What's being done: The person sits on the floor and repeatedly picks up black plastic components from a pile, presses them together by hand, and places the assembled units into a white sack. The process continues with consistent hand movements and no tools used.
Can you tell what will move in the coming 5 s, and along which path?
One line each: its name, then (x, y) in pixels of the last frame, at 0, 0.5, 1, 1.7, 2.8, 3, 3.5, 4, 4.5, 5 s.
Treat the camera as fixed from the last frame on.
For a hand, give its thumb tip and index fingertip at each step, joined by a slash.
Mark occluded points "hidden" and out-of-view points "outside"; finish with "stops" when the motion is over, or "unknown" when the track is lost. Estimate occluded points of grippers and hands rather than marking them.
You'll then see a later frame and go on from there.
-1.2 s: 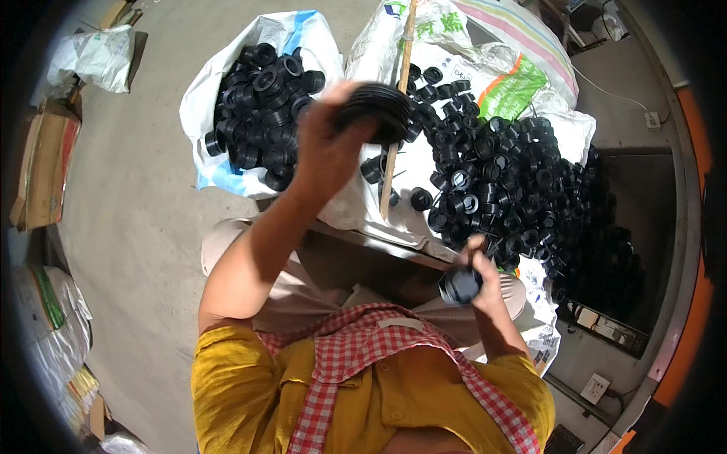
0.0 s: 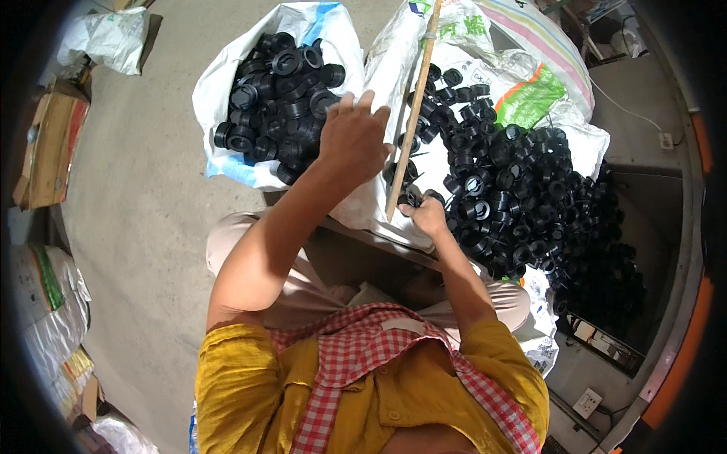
black threaded plastic cap: (411, 199) (425, 177) (432, 208) (437, 195) hidden hidden hidden hidden hidden hidden
black threaded plastic cap: (434, 199) (440, 232) (426, 243) (453, 221) hidden hidden hidden hidden hidden hidden
black threaded plastic cap: hidden hidden hidden hidden (414, 169) (409, 165) (444, 180) (453, 165) (406, 93) hidden
black threaded plastic cap: hidden hidden hidden hidden hidden hidden hidden hidden (484, 270) (459, 192)
bunch of thin black plastic sprues: hidden (463, 248) (453, 238) (489, 239) (427, 153) (424, 166) (477, 223) (487, 183) (505, 249) (492, 200)
left hand: (385, 144)/(382, 104) (433, 182)/(430, 161) (421, 212)/(427, 198) (439, 238)/(452, 229) (325, 106)/(328, 72) (370, 146)/(368, 118) (438, 195)/(439, 182) (443, 175)/(462, 155) (417, 109)/(417, 89) (432, 198)/(447, 193)
right hand: (402, 207)/(413, 202) (430, 251)/(442, 233) (434, 233)/(443, 234) (472, 219)/(478, 215) (409, 152)/(416, 155) (410, 166)/(414, 171) (462, 210)/(465, 205) (472, 175)/(477, 167) (516, 253)/(504, 248) (482, 198)/(487, 200)

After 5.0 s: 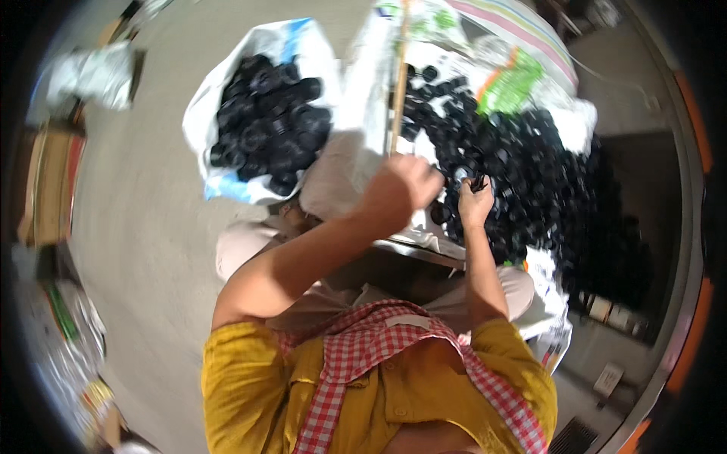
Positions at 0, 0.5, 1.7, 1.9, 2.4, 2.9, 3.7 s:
white sack with blue patches: (262, 111) (262, 111) (253, 118) (235, 112) (233, 111) (239, 103) (239, 103)
black threaded plastic cap: (436, 179) (334, 120) hidden hidden hidden hidden hidden
bunch of thin black plastic sprues: (478, 183) (567, 328) hidden hidden hidden hidden hidden
cluster of black plastic caps: hidden hidden hidden hidden hidden (407, 111) (407, 174)
left hand: (411, 190)/(425, 182) (332, 129)/(341, 92) (198, 147)/(192, 142) (148, 129)/(144, 129) (150, 157)/(139, 155) (380, 185)/(382, 158) (389, 201)/(393, 172)
right hand: (468, 183)/(473, 184) (556, 320)/(573, 327) (320, 101)/(321, 89) (311, 69)/(310, 60) (330, 77)/(342, 71) (422, 109)/(424, 101) (409, 153)/(404, 128)

